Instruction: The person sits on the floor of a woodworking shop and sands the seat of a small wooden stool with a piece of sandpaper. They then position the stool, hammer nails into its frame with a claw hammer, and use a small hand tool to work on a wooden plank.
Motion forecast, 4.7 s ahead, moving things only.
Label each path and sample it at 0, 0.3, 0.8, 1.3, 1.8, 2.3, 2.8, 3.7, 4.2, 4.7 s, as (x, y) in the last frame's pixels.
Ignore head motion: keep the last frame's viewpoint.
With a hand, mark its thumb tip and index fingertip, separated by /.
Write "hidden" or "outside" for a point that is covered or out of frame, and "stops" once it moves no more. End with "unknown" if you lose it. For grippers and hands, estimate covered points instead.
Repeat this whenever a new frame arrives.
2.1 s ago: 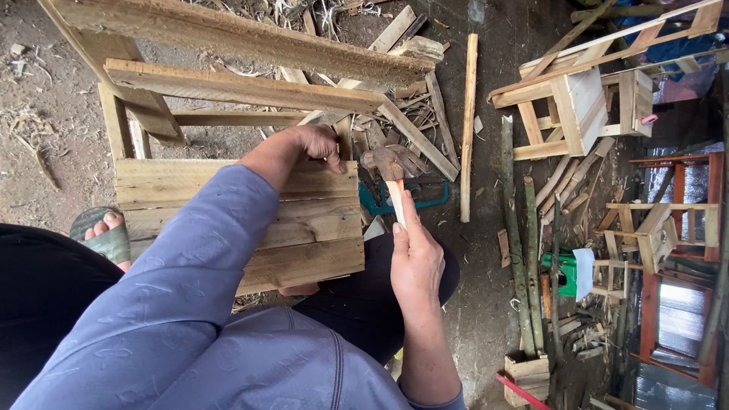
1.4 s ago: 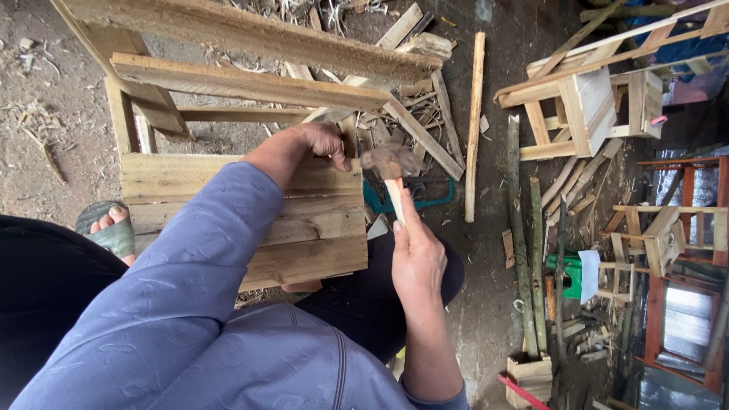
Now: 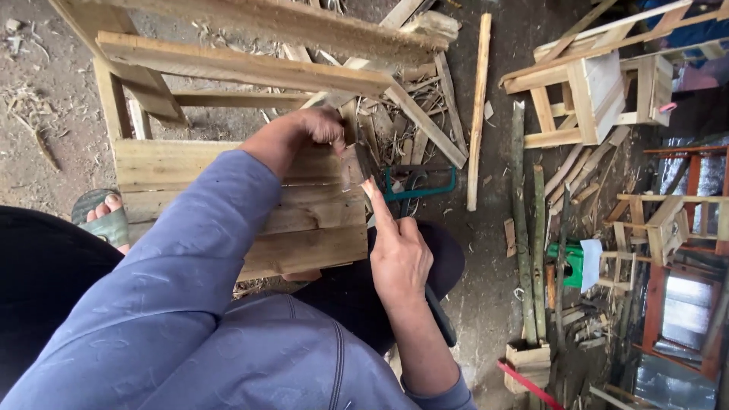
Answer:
claw hammer: (371, 191) (359, 194) (406, 184) (395, 186) (391, 181) (395, 167) (405, 185) (448, 162) (464, 186) (414, 171)
pale flat wooden plank: (207, 163) (207, 164) (208, 164) (213, 169) (215, 162) (209, 158) (192, 157) (314, 190) (283, 200) (262, 227)
left hand: (343, 160)/(336, 145) (331, 158)/(330, 147) (344, 156)/(338, 144) (345, 163)/(336, 148) (348, 160)/(338, 146) (347, 154)/(339, 142) (340, 152)/(344, 141) (376, 128)/(362, 161) (399, 168)/(383, 159) (353, 237)/(380, 185)
right hand: (386, 222)/(375, 192) (380, 222)/(364, 194) (409, 220)/(415, 185) (400, 219)/(406, 186) (397, 215)/(400, 181) (400, 209)/(401, 174) (406, 219)/(415, 190) (418, 210)/(417, 177) (424, 210)/(435, 186) (379, 212)/(397, 199)

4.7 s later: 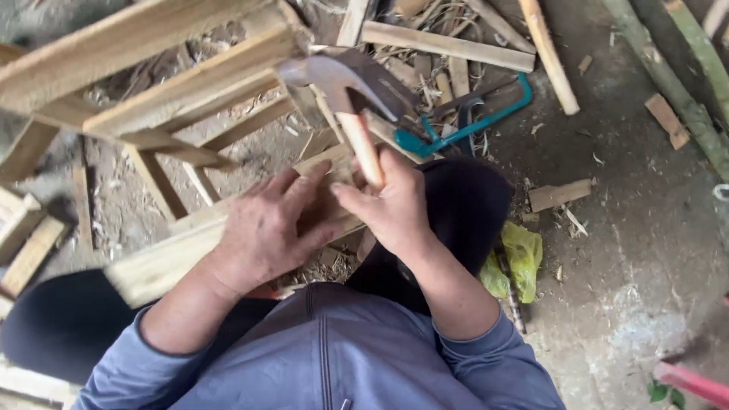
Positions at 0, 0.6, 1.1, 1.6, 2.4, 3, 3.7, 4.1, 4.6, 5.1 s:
claw hammer: (358, 134) (378, 191) (368, 223) (370, 220) (393, 207) (314, 235) (299, 215) (287, 223) (285, 222) (433, 78)
pale flat wooden plank: (205, 241) (172, 180) (190, 173) (193, 174) (161, 204) outside (163, 389) outside (220, 371) (167, 339)
left hand: (325, 224)/(321, 164) (299, 197)/(293, 192) (320, 215)/(310, 200) (318, 215)/(312, 201) (276, 211)/(278, 204) outside (121, 380)/(99, 401) (116, 409)/outside (185, 357)/(167, 371) (66, 241)/(77, 221)
right hand: (336, 191)/(355, 170) (390, 221)/(389, 181) (380, 251)/(368, 211) (377, 246)/(363, 205) (395, 239)/(401, 196) (316, 264)/(312, 255) (304, 243)/(301, 233) (293, 248)/(290, 240) (293, 250)/(289, 237) (410, 104)/(415, 92)

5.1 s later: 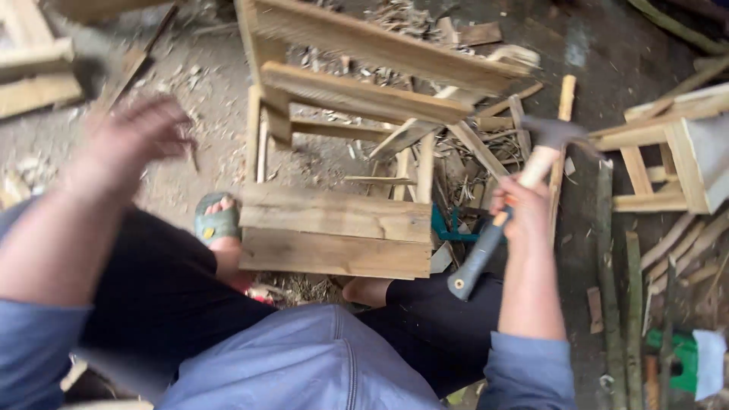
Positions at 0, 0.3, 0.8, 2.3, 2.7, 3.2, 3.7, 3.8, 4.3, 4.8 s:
claw hammer: (532, 174) (446, 191) (443, 181) (522, 178) (516, 196) (510, 192) (503, 193) (497, 192) (532, 220) (416, 286)
pale flat wooden plank: (130, 259) (125, 195) (125, 195) (125, 195) (125, 195) (125, 195) (110, 357) (107, 359) (67, 315) (410, 97)
unfinished wooden chair with backrest: (339, 154) (342, 151) (345, 141) (326, 91) stops
left hand: (165, 117)/(170, 101) (254, 151)/(265, 163) (254, 138)/(265, 158) outside outside outside (148, 365)/(130, 384) (161, 370)/(135, 387) (97, 363)/(102, 359) (313, 300)/(318, 296)
right hand: (503, 181)/(510, 175) (438, 192)/(438, 189) (433, 182)/(432, 180) (512, 180)/(506, 178) (509, 195)/(505, 195) (508, 194)/(501, 197) (500, 192)/(493, 194) (496, 192)/(489, 195) (504, 212)/(508, 209) (362, 299)/(378, 284)

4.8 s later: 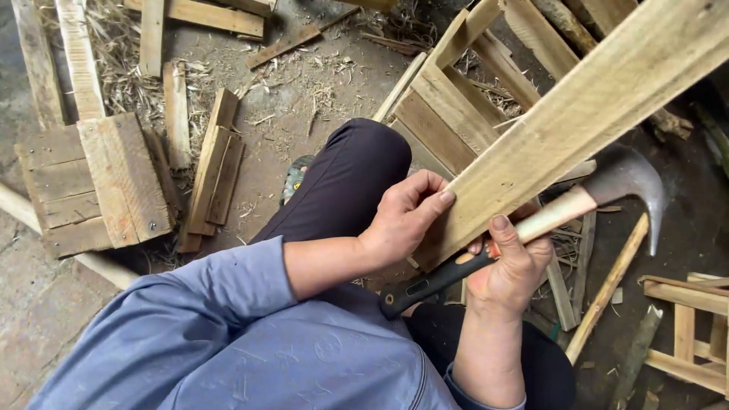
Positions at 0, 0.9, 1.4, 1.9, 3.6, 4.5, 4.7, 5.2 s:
claw hammer: (552, 216) (544, 221) (541, 233) (559, 250) (636, 347) (613, 324) (595, 305) (448, 212)
pale flat wooden plank: (564, 125) (518, 165) (508, 186) (520, 200) (599, 300) (585, 283) (568, 264) (409, 175)
small low wooden slatted stool: (97, 184) (95, 163) (123, 168) (127, 156) (445, 178) (372, 220) (364, 211) (327, 222)
left hand: (449, 199)/(450, 202) (44, 191)/(38, 206) (99, 189)/(70, 219) (99, 178)/(97, 185) (404, 229)/(459, 192) (396, 197)/(400, 193) (378, 175)/(386, 167) (329, 183)/(328, 181)
right hand: (498, 210)/(514, 207) (504, 222)/(517, 218) (503, 233)/(516, 230) (518, 249)/(530, 246) (605, 328)/(618, 330) (578, 312)/(591, 312) (559, 296)/(568, 295) (430, 223)/(438, 214)

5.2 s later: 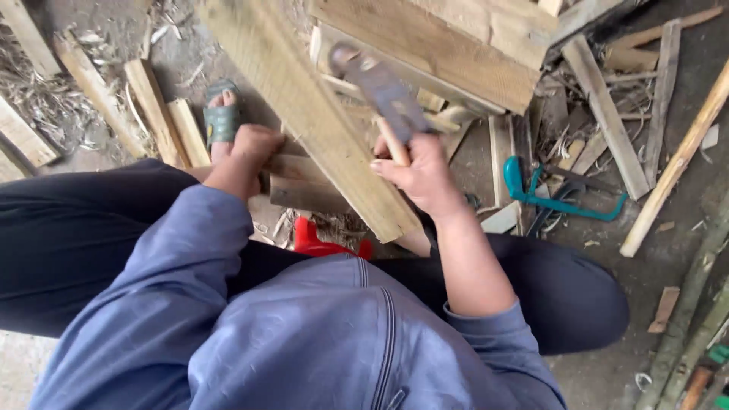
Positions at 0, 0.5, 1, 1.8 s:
claw hammer: (393, 141) (388, 155) (377, 157) (375, 153)
pale flat wooden plank: (313, 114) (348, 153) (342, 161) (346, 159)
small low wooden slatted stool: (305, 180) (325, 186) stops
left hand: (282, 137)/(281, 135) (288, 146)/(286, 143) (295, 157)/(294, 161) (297, 159)/(296, 158)
right hand: (372, 167)/(381, 149) (384, 180)/(385, 169) (377, 182)/(377, 170) (379, 176)/(377, 168)

